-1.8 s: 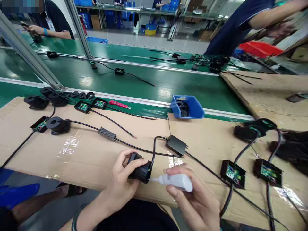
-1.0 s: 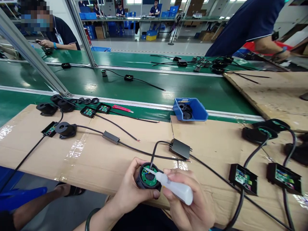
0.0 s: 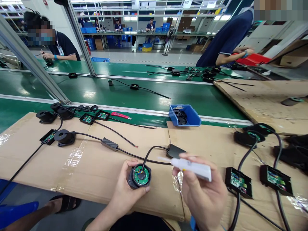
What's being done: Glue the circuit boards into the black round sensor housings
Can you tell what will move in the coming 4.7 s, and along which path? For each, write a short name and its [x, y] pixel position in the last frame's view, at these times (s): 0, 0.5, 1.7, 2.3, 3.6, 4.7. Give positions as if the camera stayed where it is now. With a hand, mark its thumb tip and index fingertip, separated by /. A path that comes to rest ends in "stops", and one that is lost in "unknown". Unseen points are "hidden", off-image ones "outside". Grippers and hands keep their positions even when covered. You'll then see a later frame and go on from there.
white glue bottle: [193, 169] [153, 114] stops
black round sensor housing with cable: [140, 176] [129, 172] [128, 173] [131, 172] [131, 169] [134, 169]
black slotted round cap: hidden hidden hidden [111, 173] [130, 167] [134, 167]
left hand: [148, 186]/[137, 167] [133, 178]/[130, 157] [124, 181]/[125, 159] [113, 175]/[114, 163] [133, 174]/[135, 171] [136, 175]/[142, 173]
right hand: [184, 170]/[189, 163] [151, 111]/[152, 110] [151, 166]/[141, 164] [141, 159]/[138, 155] [147, 165]/[141, 165] [143, 178]/[137, 163]

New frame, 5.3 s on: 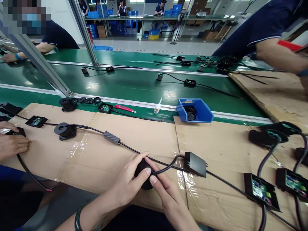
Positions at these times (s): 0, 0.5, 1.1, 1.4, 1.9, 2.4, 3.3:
black round sensor housing with cable: [143, 175] [146, 172] [145, 172] [145, 171] [148, 173] [149, 174] [149, 190]
black slotted round cap: [143, 173] [146, 171] [145, 171] [146, 169] [149, 172] [151, 173] [152, 192]
left hand: [147, 168]/[150, 153] [147, 161]/[151, 152] [141, 150]/[149, 151] [148, 171]/[150, 154] [148, 167]/[154, 165] [145, 165]/[152, 157] [158, 188]/[154, 166]
right hand: [150, 176]/[142, 159] [149, 169]/[143, 156] [148, 170]/[141, 160] [149, 170]/[141, 159] [148, 178]/[144, 162] [149, 175]/[144, 161] [151, 176]/[144, 168]

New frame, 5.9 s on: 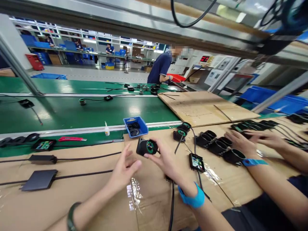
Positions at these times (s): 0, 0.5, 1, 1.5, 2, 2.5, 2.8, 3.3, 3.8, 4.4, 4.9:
white glue bottle: [107, 130] [107, 130] [107, 130] [115, 128] [137, 171] [130, 176] [122, 181] [114, 180] [115, 180] [115, 178] [113, 181]
black round sensor housing with cable: [147, 148] [120, 176] [98, 181] [103, 181] [109, 188] [108, 188] [108, 189] [108, 190] [108, 190] [108, 190] [111, 195]
left hand: [140, 161]/[132, 146] [122, 172]/[125, 169] [101, 163]/[107, 172] [105, 198]/[107, 170] [107, 195]/[110, 175] [105, 191]/[110, 175] [103, 192]/[110, 175] [102, 190]/[110, 175] [101, 191]/[110, 175] [103, 191]/[110, 175] [115, 211]/[107, 184]
right hand: [146, 151]/[147, 140] [174, 206]/[164, 194] [123, 144]/[119, 141] [113, 130]/[111, 126] [139, 168]/[136, 168] [129, 179]/[129, 175] [121, 187]/[120, 179] [114, 186]/[114, 179] [116, 187]/[115, 180] [118, 184]/[117, 178] [117, 191]/[117, 179]

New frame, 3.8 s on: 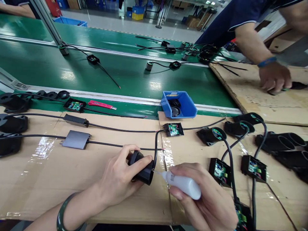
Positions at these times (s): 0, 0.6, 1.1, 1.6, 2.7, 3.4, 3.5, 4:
white glue bottle: [183, 184] [186, 184] [188, 191] [182, 199] [230, 178] [139, 99] [140, 101] [140, 102]
black round sensor housing with cable: [141, 167] [142, 168] [145, 174] [144, 173] [141, 173] [123, 162] stops
left hand: [137, 169]/[150, 158] [140, 170]/[151, 159] [160, 201]/[145, 165] [160, 201]/[144, 166] [151, 198]/[142, 165] [124, 177]/[125, 154] stops
right hand: [174, 186]/[172, 176] [178, 185]/[176, 176] [181, 196]/[179, 179] [173, 205]/[171, 185] [224, 178]/[223, 167] [133, 100]/[137, 98] [134, 102]/[138, 99] [150, 142]/[156, 142]

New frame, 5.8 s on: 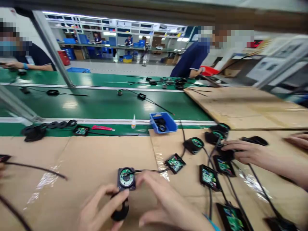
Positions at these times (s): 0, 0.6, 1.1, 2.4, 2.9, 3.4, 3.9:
black round sensor housing with cable: [127, 178] [130, 177] [127, 182] [128, 179] [132, 179] [133, 183] [134, 188]
black slotted round cap: [120, 208] [125, 179] [123, 192] [129, 183] [131, 182] [134, 187] [134, 187]
left hand: [111, 204]/[125, 187] [124, 189]/[130, 173] [123, 203]/[124, 184] [127, 188]/[133, 189] [133, 188]/[135, 188] [139, 194]/[134, 172] [134, 177]/[138, 168]
right hand: [134, 223]/[135, 185] [144, 178]/[143, 183] [137, 178]/[144, 187] [139, 180]/[146, 187] [148, 178]/[147, 182] [138, 185]/[129, 173] [135, 185]/[127, 177]

